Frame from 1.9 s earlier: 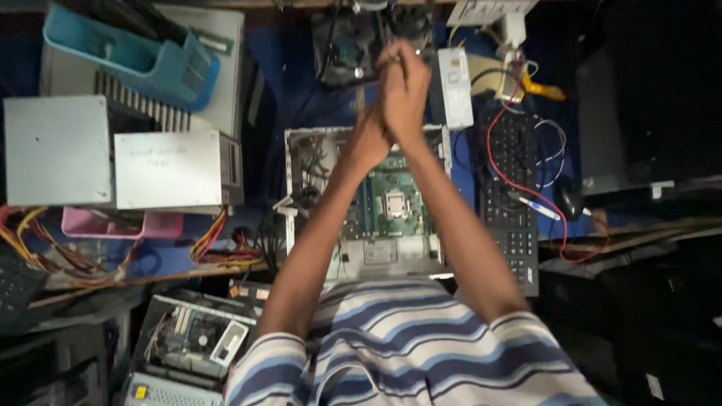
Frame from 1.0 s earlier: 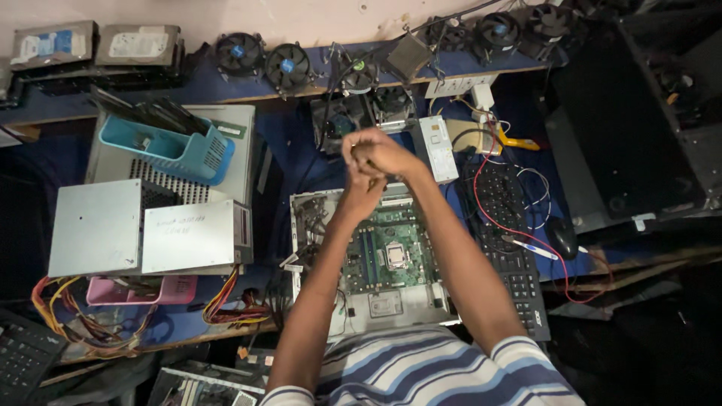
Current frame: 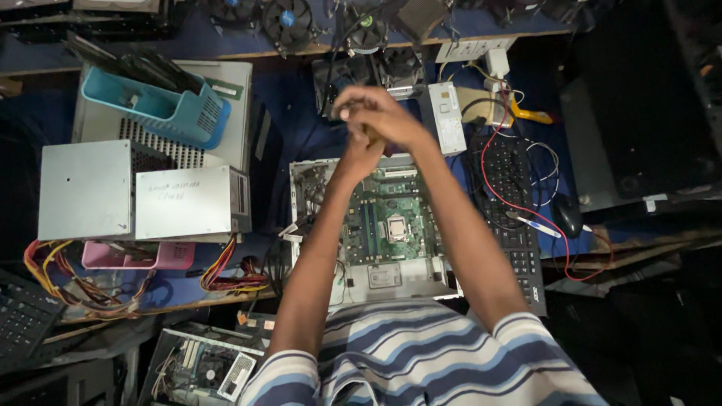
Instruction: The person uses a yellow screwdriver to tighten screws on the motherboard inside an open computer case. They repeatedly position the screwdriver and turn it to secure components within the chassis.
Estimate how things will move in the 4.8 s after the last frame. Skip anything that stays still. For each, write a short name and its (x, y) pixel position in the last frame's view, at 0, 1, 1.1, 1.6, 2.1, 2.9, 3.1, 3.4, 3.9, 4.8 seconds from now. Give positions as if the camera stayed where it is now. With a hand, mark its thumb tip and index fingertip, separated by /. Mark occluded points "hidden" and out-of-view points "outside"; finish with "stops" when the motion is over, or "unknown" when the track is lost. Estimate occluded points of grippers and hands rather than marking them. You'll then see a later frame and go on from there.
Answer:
left hand: (382, 136)/(377, 123) (388, 136)/(389, 130) (390, 134)/(390, 123) (391, 129)/(388, 119) (390, 131)/(392, 128) (394, 134)/(391, 122) (386, 133)/(383, 120) (390, 125)/(383, 112) (386, 124)/(381, 109) (384, 132)/(387, 117)
right hand: (349, 116)/(344, 114) (350, 117)/(345, 108) (354, 115)/(346, 111) (350, 102)/(342, 98) (347, 104)/(339, 104) (367, 99)/(368, 100) (359, 117)/(346, 112) (381, 93)/(371, 89) (365, 88)/(367, 90) (348, 94)/(347, 102)

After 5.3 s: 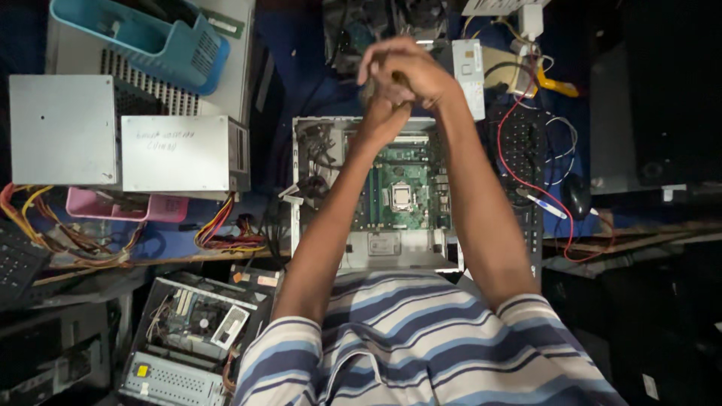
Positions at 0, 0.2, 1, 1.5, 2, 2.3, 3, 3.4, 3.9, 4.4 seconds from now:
long yellow screwdriver: (398, 81) (397, 84) (395, 92) (392, 90) (386, 98) (385, 97) (382, 96) (380, 95) (380, 91) hidden
left hand: (408, 98)/(408, 81) (405, 94)/(404, 82) (403, 100)/(395, 76) (395, 102)/(401, 89) (394, 99)/(392, 81) (393, 103)/(392, 85) (393, 101)/(396, 92) (390, 108)/(390, 107) (394, 109)/(393, 104) (381, 109)/(381, 101)
right hand: (376, 62)/(368, 67) (391, 48)/(385, 48) (377, 74)/(362, 70) (373, 67)/(364, 58) (376, 41)/(372, 56) (383, 46)/(378, 52) (397, 45)/(389, 49) (350, 79)/(339, 74) (370, 64)/(362, 71) (362, 58)/(349, 60)

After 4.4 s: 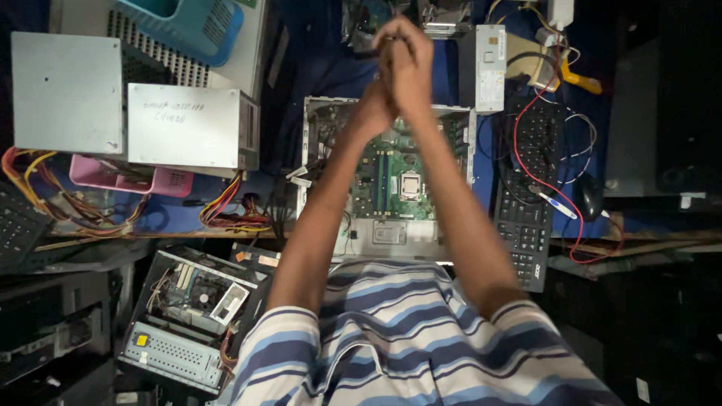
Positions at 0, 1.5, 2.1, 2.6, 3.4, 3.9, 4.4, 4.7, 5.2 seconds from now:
long yellow screwdriver: hidden hidden (400, 79) (459, 130) (566, 220) (548, 215) (564, 227) (582, 250) (550, 254)
left hand: (401, 97)/(402, 88) (408, 88)/(413, 70) (400, 89)/(403, 83) (409, 95)/(412, 83) (357, 225)/(360, 222) (357, 224)/(360, 221) (362, 221)/(365, 216) (408, 189)/(411, 175) (400, 186)/(404, 182)
right hand: (391, 41)/(377, 42) (425, 7)/(405, 26) (399, 31)/(392, 46) (423, 25)/(407, 40) (673, 237)/(646, 236) (630, 225)/(613, 222) (671, 253)/(647, 250) (718, 307)/(705, 301) (691, 299)/(675, 305)

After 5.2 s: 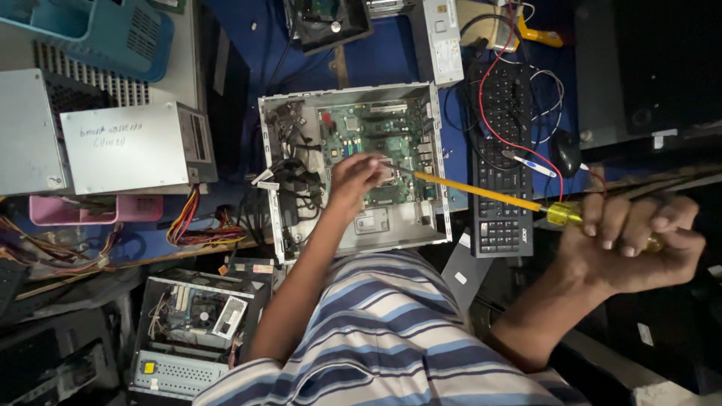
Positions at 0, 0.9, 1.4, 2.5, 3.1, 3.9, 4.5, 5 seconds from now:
long yellow screwdriver: (525, 204) (564, 196) (557, 199) (455, 208) (450, 206) (447, 176) (434, 163) (397, 115)
left hand: (374, 164)/(377, 160) (299, 203)/(304, 206) (318, 199)/(317, 195) (318, 194)/(318, 186) (320, 193)/(322, 186) (324, 198)/(325, 194) (315, 197)/(307, 186) (326, 207)/(326, 198)
right hand: (667, 223)/(651, 233) outside/(684, 242) (716, 240)/(677, 242) (590, 212)/(579, 220) (583, 200)/(572, 211) (564, 130)/(555, 137) (540, 124)/(538, 121) (489, 67)/(475, 86)

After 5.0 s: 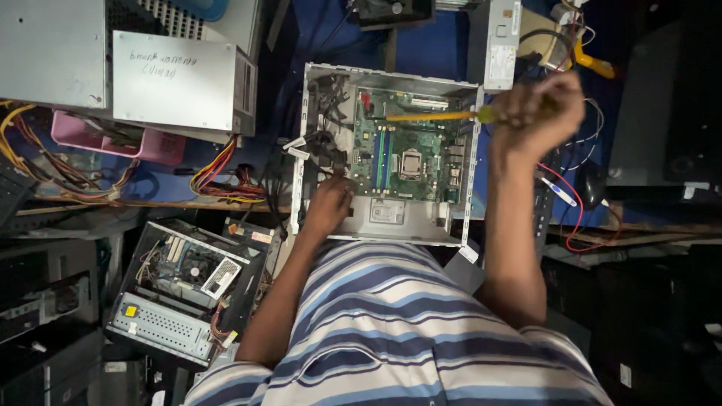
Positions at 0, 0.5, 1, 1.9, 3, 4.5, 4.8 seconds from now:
long yellow screwdriver: (453, 115) (414, 104) (398, 98) hidden hidden (373, 80) (373, 76)
left hand: (350, 193)/(351, 183) (349, 194)/(352, 178) (351, 185)/(355, 169) (381, 103)/(382, 84) (380, 94)/(381, 84) (379, 96)/(379, 97) (380, 99)/(380, 81)
right hand: (559, 87)/(541, 103) (476, 60)/(460, 72) (441, 42)/(422, 60) (374, 43)/(360, 35) (331, 33)/(323, 27) (351, 73)/(364, 92) (388, 33)/(374, 55)

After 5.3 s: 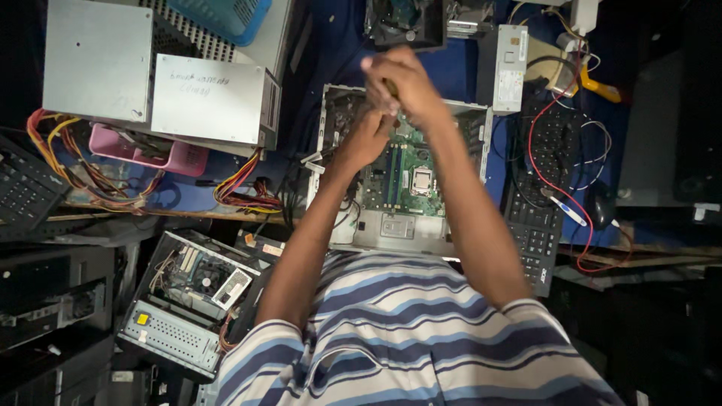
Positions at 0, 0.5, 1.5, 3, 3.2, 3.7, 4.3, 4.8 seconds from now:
right hand: (364, 61)/(385, 95) (370, 69)/(382, 92) (375, 75)/(370, 86) (412, 57)/(396, 85) (385, 57)/(373, 85) (378, 62)/(375, 79) (391, 68)/(395, 71) (398, 65)/(393, 65)

